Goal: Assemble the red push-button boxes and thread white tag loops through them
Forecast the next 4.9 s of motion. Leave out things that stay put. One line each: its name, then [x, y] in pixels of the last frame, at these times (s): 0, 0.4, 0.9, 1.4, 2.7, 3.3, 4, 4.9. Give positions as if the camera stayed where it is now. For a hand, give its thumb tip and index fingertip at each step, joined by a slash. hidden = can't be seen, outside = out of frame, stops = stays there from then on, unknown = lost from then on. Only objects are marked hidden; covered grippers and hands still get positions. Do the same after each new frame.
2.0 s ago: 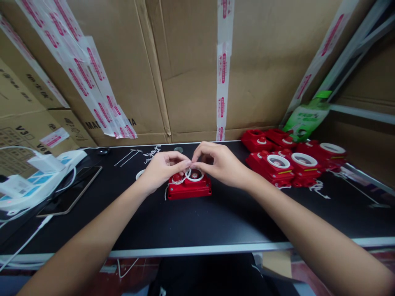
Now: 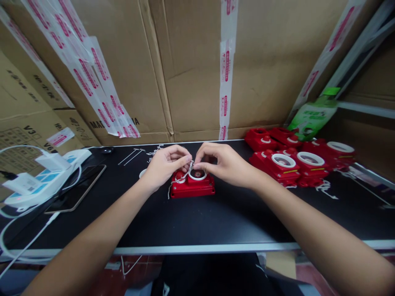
left hand: [194, 158]/[189, 158] [194, 159]/[190, 157] [195, 163]/[190, 158] stops

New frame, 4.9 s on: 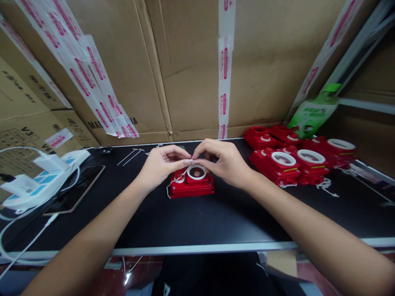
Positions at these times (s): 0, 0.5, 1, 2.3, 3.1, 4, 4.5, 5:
left hand: [194, 163]/[189, 157] [191, 160]/[191, 159] [192, 165]/[189, 163] [188, 161]/[185, 158] [190, 166]/[184, 163] [192, 164]/[187, 163] [189, 168]/[182, 166] [191, 170]/[185, 165]
right hand: [192, 162]/[194, 162] [196, 161]/[194, 166] [194, 162]/[193, 166] [190, 162]/[189, 160] [188, 165]/[191, 160] [191, 166]/[193, 162] [191, 167]/[191, 166] [191, 170]/[195, 167]

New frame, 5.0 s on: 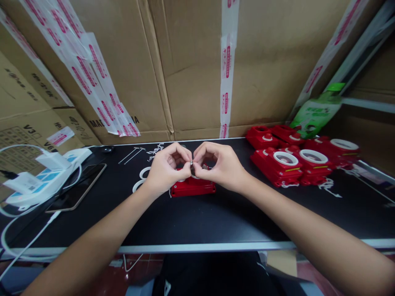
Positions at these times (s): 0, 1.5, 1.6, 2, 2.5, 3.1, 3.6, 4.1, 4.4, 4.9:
left hand: [193, 169]/[187, 163] [194, 163]/[192, 159] [193, 164]/[192, 159] [191, 166]/[186, 163] [185, 169]/[184, 171] [190, 168]/[185, 162] [188, 168]/[183, 162] [185, 171]/[185, 167] [183, 171]/[183, 169] [183, 169]/[181, 169]
right hand: [193, 169]/[196, 166] [192, 168]/[197, 159] [193, 168]/[196, 160] [197, 163]/[195, 164] [196, 168]/[194, 170] [201, 162]/[195, 165] [200, 163]/[196, 165] [198, 167]/[195, 170] [197, 169]/[194, 172] [198, 170]/[196, 173]

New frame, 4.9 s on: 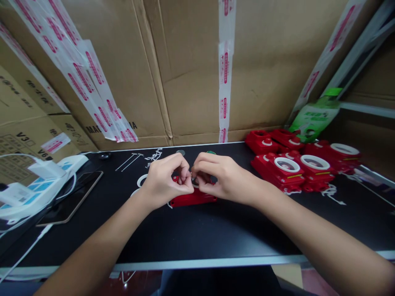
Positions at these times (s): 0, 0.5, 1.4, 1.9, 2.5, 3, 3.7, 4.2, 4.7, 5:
white tag loop with string: [191, 179] [187, 175] [190, 173] [190, 175] [188, 183] [188, 184] [189, 182] [178, 184] [180, 180] [186, 181]
green and yellow screwdriver: [212, 153] [212, 153] [212, 153] [212, 153] [212, 153] [212, 153] [219, 159] [235, 127] [234, 140] [230, 143]
left hand: [183, 178]/[180, 179] [186, 171]/[181, 173] [191, 175]/[194, 163] [193, 174]/[196, 168] [198, 175]/[194, 170] [200, 177]/[197, 171] [199, 177]/[194, 165] [193, 174]/[185, 162] [188, 168]/[173, 163] [190, 172]/[173, 165]
right hand: [198, 180]/[196, 184] [201, 170]/[195, 172] [204, 168]/[200, 168] [204, 167]/[201, 167] [203, 168]/[201, 169] [211, 156]/[207, 157] [219, 163]/[220, 157] [227, 128]/[229, 129] [230, 132]/[234, 138] [226, 136]/[229, 137]

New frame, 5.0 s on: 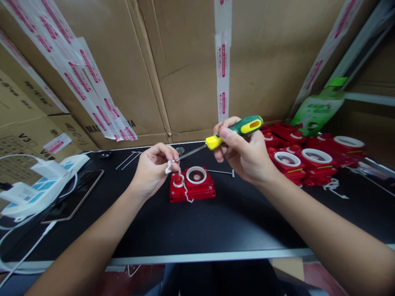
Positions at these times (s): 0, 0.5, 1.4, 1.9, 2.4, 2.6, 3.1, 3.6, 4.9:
red push-button box with white ring: [193, 186] [193, 186] [193, 186] [193, 186] [193, 186] [193, 186] [195, 184] [177, 165] [177, 168]
white tag loop with string: [181, 177] [180, 176] [178, 172] [179, 173] [183, 174] [184, 172] [239, 163] [207, 172] [204, 180]
green and yellow screwdriver: [225, 137] [219, 139] [215, 136] [214, 140] [217, 143] [223, 137] [283, 123] [253, 148] [242, 160]
left hand: [186, 168]/[169, 162] [183, 163]/[168, 159] [173, 147]/[168, 146] [173, 155]/[171, 152] [178, 162]/[180, 160] [180, 157]/[179, 152] [197, 201]/[203, 168] [182, 182]/[175, 154] [183, 186]/[177, 155]
right hand: [219, 130]/[224, 132] [214, 138]/[219, 134] [213, 134]/[214, 134] [213, 146]/[213, 136] [210, 138]/[221, 143] [216, 127]/[221, 136] [293, 102]/[294, 123] [260, 135]/[258, 144] [245, 153]/[243, 155]

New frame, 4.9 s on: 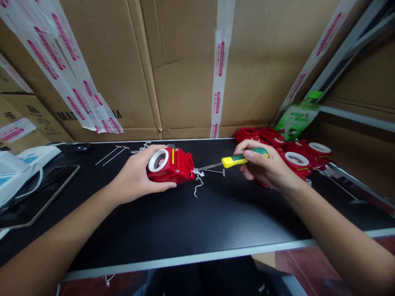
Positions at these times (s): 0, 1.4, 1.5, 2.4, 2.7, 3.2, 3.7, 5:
red push-button box with white ring: [171, 166] [165, 161] stops
green and yellow screwdriver: [236, 160] [226, 161] [225, 161] [226, 163] [224, 164] [224, 163] [223, 162] [223, 166]
left hand: [175, 185]/[170, 151] [169, 174]/[168, 149] [169, 174]/[168, 149] [170, 173]/[172, 150] stops
right hand: [241, 152]/[238, 155] [229, 160]/[229, 156] [227, 167]/[228, 157] [227, 168]/[232, 159] [227, 158]/[229, 165] [227, 164]/[229, 161] [227, 160]/[228, 160] [228, 160]/[225, 161]

